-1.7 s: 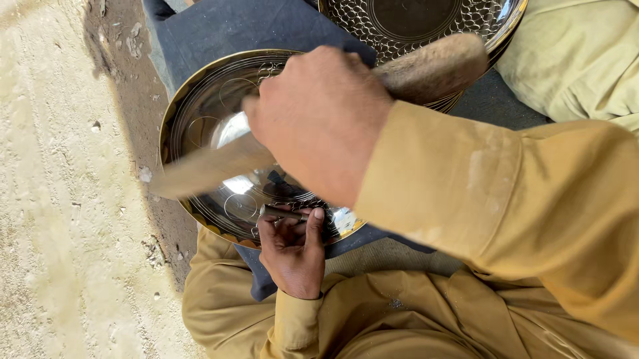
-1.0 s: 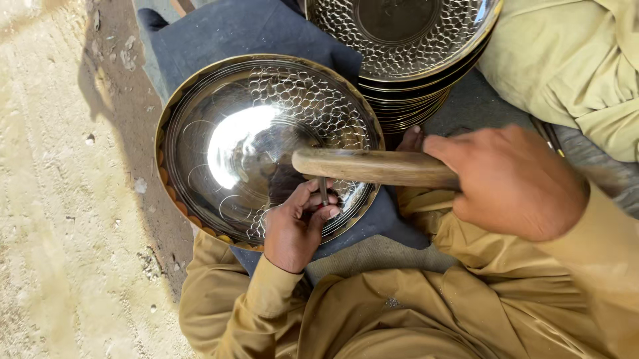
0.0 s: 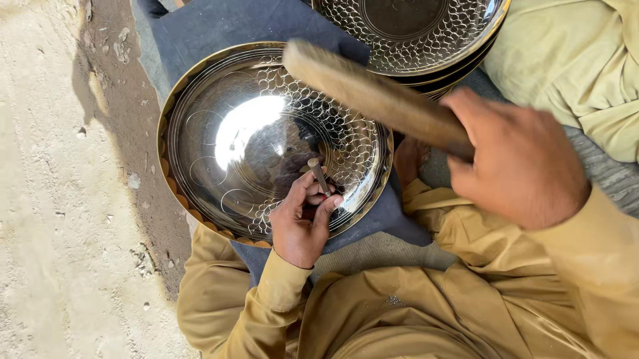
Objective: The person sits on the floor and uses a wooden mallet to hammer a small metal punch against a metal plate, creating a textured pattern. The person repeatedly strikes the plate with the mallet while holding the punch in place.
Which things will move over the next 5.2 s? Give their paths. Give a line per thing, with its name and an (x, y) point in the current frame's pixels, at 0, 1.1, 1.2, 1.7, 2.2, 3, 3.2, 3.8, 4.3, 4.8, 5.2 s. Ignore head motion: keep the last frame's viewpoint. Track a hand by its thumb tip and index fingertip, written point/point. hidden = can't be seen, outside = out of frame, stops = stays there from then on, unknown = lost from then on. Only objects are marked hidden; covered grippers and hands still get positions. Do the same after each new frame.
wooden stick mallet: (434, 128) (468, 253) (466, 252) (469, 264) (469, 229) (462, 184) (473, 218) (445, 252) (439, 201) (441, 175) (453, 229)
small metal punch: (321, 177) (380, 216) (381, 218) (382, 220) (318, 182) (337, 183) (352, 191) (378, 214) (336, 188) (308, 191) (349, 191)
left hand: (338, 199)/(320, 167) (356, 230)/(382, 210) (358, 230)/(383, 210) (351, 227)/(382, 214) (331, 202)/(322, 172) (336, 207)/(334, 172) (347, 212)/(353, 181) (348, 217)/(379, 204) (332, 203)/(334, 180) (319, 206)/(305, 179) (340, 205)/(349, 177)
right hand: (455, 163)/(447, 127) (451, 274)/(477, 252) (452, 275)/(480, 253) (449, 273)/(473, 258) (458, 255)/(475, 222) (485, 213)/(469, 169) (483, 251)/(485, 209) (447, 267)/(467, 248) (463, 228)/(463, 185) (462, 205)/(445, 160) (467, 256)/(469, 213)

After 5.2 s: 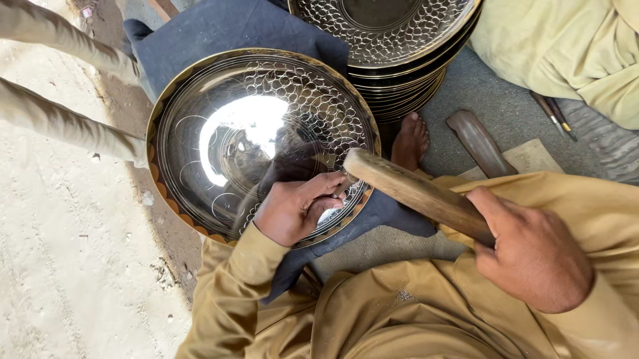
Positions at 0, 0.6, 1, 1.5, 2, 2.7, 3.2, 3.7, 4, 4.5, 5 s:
wooden stick mallet: (454, 212) (431, 202) (420, 134) (389, 155) (405, 136) (393, 159) (422, 154) (434, 222) (431, 196) (410, 157) (561, 231)
small metal punch: (342, 186) (340, 183) (255, 182) (272, 194) (289, 188) (305, 181) (296, 171) (357, 191) (346, 182) (298, 181) (196, 282)
left hand: (335, 202)/(341, 172) (330, 197)/(343, 170) (290, 191)/(267, 171) (300, 194)/(280, 192) (306, 190)/(295, 181) (314, 192)/(307, 169) (311, 189)/(307, 156) (327, 199)/(359, 182) (319, 195)/(345, 173) (305, 191)/(297, 169) (227, 279)/(196, 271)
right hand: (473, 239)/(468, 194) (446, 223)/(452, 190) (431, 172)/(448, 130) (418, 167)/(408, 133) (406, 151)/(399, 122) (417, 177)/(400, 132) (440, 182)/(431, 135) (432, 239)/(447, 211) (433, 228)/(444, 199) (431, 180)/(418, 136) (569, 227)/(582, 200)

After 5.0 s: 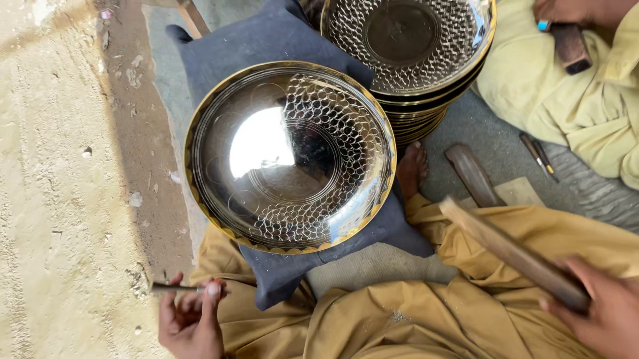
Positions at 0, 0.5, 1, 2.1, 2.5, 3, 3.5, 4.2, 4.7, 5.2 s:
wooden stick mallet: (534, 267) (483, 346) (438, 338) (405, 300) (395, 290) (395, 290) (395, 290) (401, 140) (450, 213) (402, 174)
small metal punch: (180, 288) (215, 291) (227, 287) (250, 267) (258, 261) (264, 280) (273, 211) (247, 204) (324, 178) (320, 188)
shiny gold-rimmed metal plate: (290, 158) (290, 158) (290, 158) (328, 187) (289, 146) (285, 158) (259, 132) stops
left hand: (213, 288)/(181, 276) (237, 293)/(212, 280) (247, 288)/(222, 279) (277, 265)/(269, 266) (259, 254)/(272, 256) (279, 279)/(258, 269) (299, 235)/(279, 203) (261, 188)/(240, 176) (326, 199)/(330, 161) (317, 199)/(326, 172)
right hand: (540, 265)/(550, 242) (557, 100)/(548, 83) (516, 47)/(500, 44) (459, 158)/(449, 128) (372, 81)/(383, 84) (395, 154)/(401, 115) (434, 229)/(446, 230) (392, 176)/(402, 152) (427, 230)/(446, 220) (424, 205)/(414, 166)

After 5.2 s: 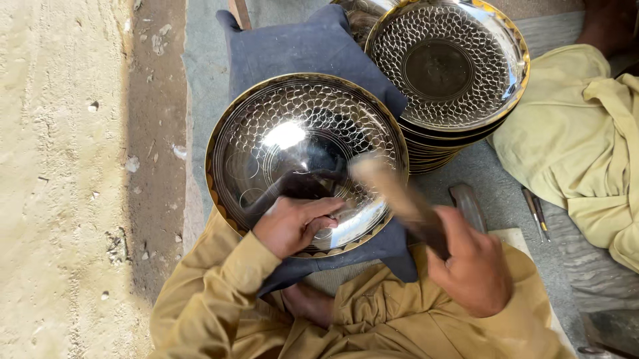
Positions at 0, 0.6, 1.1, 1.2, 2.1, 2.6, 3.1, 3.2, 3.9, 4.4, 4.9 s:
wooden stick mallet: (419, 219) (384, 169) (424, 222) (413, 237) (422, 242) (420, 203) (352, 171) (413, 174) (436, 166) (429, 212) (440, 227)
small metal punch: (336, 210) (288, 214) (327, 208) (346, 212) (360, 209) (320, 199) (294, 208) (294, 206) (299, 207) (334, 199) (337, 199)
left hand: (331, 220)/(346, 197) (312, 220)/(294, 217) (327, 218)/(331, 196) (330, 220)/(346, 200) (330, 221)/(358, 204) (315, 211)/(318, 187) (310, 208)/(295, 205) (311, 209)/(296, 206) (313, 209)/(298, 198) (331, 213)/(335, 192) (333, 218)/(341, 192)
right hand: (429, 247)/(428, 212) (378, 173)/(367, 156) (429, 239)/(428, 212) (423, 255)/(429, 231) (414, 260)/(429, 247) (431, 221)/(422, 189) (380, 180)/(369, 160) (381, 180)/(369, 159) (386, 170)/(389, 154) (440, 244)/(442, 210) (434, 258)/(452, 229)

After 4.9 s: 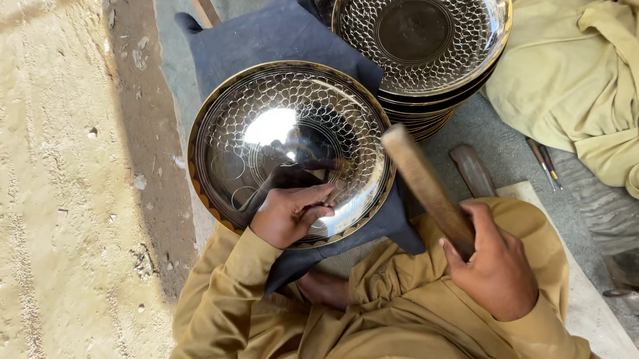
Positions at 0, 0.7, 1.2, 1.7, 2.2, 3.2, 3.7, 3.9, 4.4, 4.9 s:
wooden stick mallet: (444, 209) (404, 200) (338, 178) (371, 165) (416, 182) (437, 235) (422, 243) (425, 228) (414, 189) (332, 187)
small metal punch: (332, 194) (321, 198) (285, 224) (286, 219) (307, 211) (347, 203) (364, 220) (353, 206) (302, 203) (293, 205)
left hand: (331, 214)/(335, 186) (319, 214)/(322, 190) (308, 224)/(295, 223) (315, 221)/(298, 222) (320, 218)/(310, 201) (339, 221)/(358, 197) (337, 222)/(365, 213) (318, 222)/(349, 200) (308, 211)/(300, 202) (298, 224)/(278, 216)
right hand: (444, 241)/(460, 209) (428, 218)/(417, 189) (343, 186)/(334, 165) (362, 180)/(357, 160) (425, 199)/(402, 163) (418, 257)/(437, 241) (421, 259)/(434, 244) (422, 250)/(434, 231) (417, 198)/(396, 165) (345, 177)/(330, 153)

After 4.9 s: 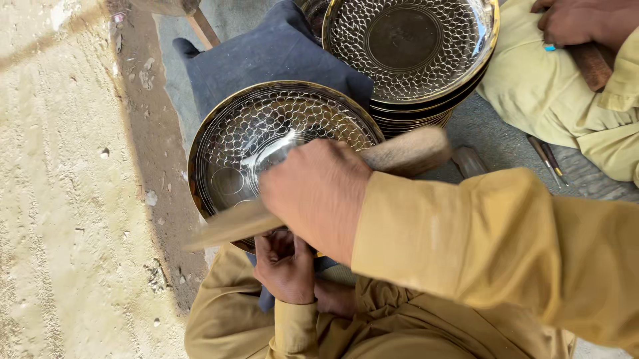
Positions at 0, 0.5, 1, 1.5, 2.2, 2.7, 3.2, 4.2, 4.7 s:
wooden stick mallet: (324, 189) (398, 154) (376, 163) (442, 185) (416, 246) (445, 239) (399, 188) (351, 112) (426, 234)
small metal punch: (292, 208) (283, 211) (293, 207) (313, 209) (357, 220) (366, 219) (244, 206) (287, 210) (338, 217)
left hand: (299, 227)/(279, 220) (307, 222)/(289, 205) (317, 213)/(295, 205) (327, 213)/(313, 193) (328, 227)/(365, 218) (330, 225)/(368, 213) (272, 222)/(264, 209) (303, 226)/(293, 197) (306, 230)/(340, 207)
right hand: (337, 178)/(320, 156) (388, 187)/(396, 165) (390, 162)/(377, 144) (455, 204)/(432, 168) (421, 264)/(432, 245) (426, 249)/(445, 240) (393, 220)/(406, 204) (352, 141)/(374, 104) (421, 251)/(430, 218)

